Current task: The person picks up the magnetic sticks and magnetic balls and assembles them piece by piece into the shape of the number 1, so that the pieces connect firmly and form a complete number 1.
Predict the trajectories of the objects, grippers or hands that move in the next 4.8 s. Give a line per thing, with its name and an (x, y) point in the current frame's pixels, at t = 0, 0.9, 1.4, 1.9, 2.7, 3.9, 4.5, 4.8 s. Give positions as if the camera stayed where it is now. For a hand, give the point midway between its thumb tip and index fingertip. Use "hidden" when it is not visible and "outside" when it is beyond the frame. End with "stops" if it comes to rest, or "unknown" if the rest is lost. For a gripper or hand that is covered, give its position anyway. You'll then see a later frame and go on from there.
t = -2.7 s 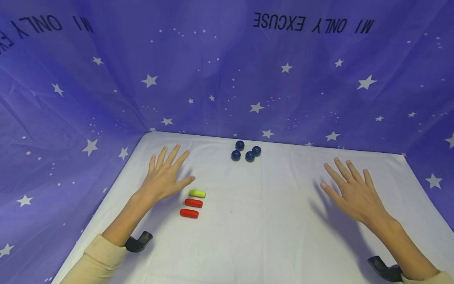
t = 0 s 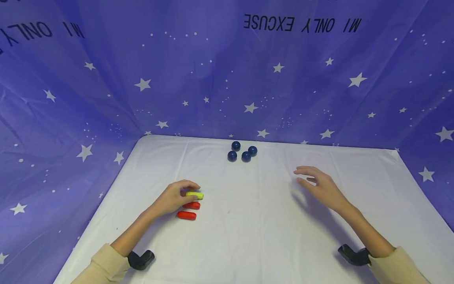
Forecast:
yellow magnetic stick: (194, 195) (194, 195) (194, 195) (194, 195) (194, 195) (195, 195) (203, 185) (210, 184)
left hand: (196, 195) (195, 197) (195, 197) (195, 197) (195, 197) (196, 197) (204, 188) (210, 185)
right hand: (295, 176) (275, 168) (260, 165) (251, 160) (244, 156) stops

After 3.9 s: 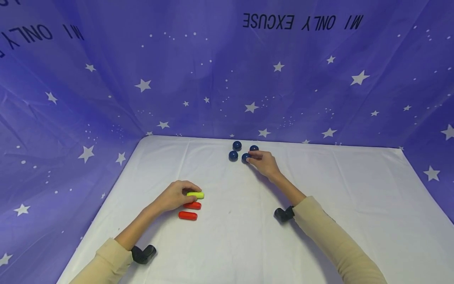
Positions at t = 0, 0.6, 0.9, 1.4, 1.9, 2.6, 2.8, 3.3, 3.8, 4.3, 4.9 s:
yellow magnetic stick: (196, 195) (204, 185) (211, 184) (221, 182) (229, 181) (237, 177) (239, 176) (240, 174) stops
left hand: (197, 197) (205, 188) (211, 185) (220, 182) (229, 178) (237, 174) (239, 174) stops

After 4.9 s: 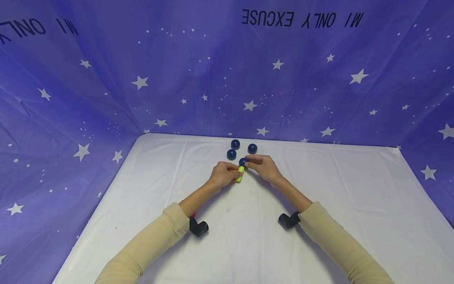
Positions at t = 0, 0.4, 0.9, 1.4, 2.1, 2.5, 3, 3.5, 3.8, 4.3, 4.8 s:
yellow magnetic stick: (240, 174) (241, 175) (243, 174) (245, 173) (260, 169) (269, 167) (277, 164) (280, 165) stops
blue magnetic ball: (243, 163) (244, 163) (245, 162) (248, 161) (262, 157) (270, 155) (278, 153) stops
left hand: (240, 172) (241, 173) (243, 173) (243, 170) (230, 159) (228, 157) (229, 155) (229, 155) (230, 154) (231, 153) (239, 156)
right hand: (245, 161) (244, 162) (245, 161) (248, 160) (263, 156) (272, 154) (280, 151) stops

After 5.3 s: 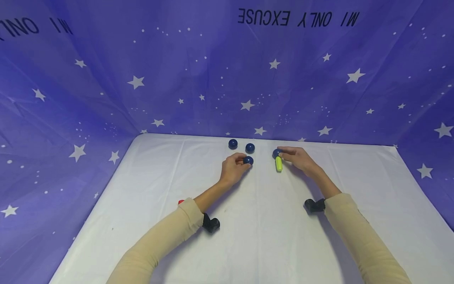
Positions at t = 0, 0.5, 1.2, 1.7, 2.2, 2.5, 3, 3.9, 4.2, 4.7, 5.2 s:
blue magnetic ball: (248, 161) (258, 165) (270, 171) (275, 174) (278, 175) stops
left hand: (248, 161) (257, 166) (269, 172) (275, 175) stops

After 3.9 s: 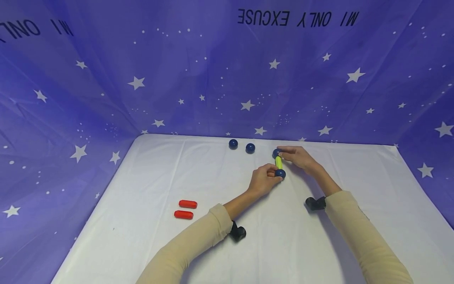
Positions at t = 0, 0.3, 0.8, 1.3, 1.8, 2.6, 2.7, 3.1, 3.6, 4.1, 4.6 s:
left hand: (280, 175) (279, 174) (279, 174) (279, 175) (279, 175) (279, 175) (279, 174) (276, 177) (259, 180) (226, 183) (197, 192)
right hand: (278, 151) (278, 151) (278, 151) (278, 150) (284, 159) (282, 174) stops

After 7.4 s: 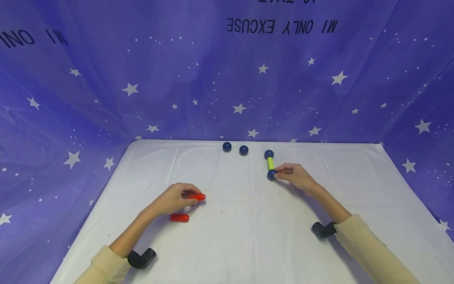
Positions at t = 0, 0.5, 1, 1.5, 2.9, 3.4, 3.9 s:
red magnetic stick: (197, 198) (213, 189) (229, 186) (247, 186) (271, 187) stops
left hand: (197, 201) (214, 192) (229, 186) (247, 185) (272, 187) stops

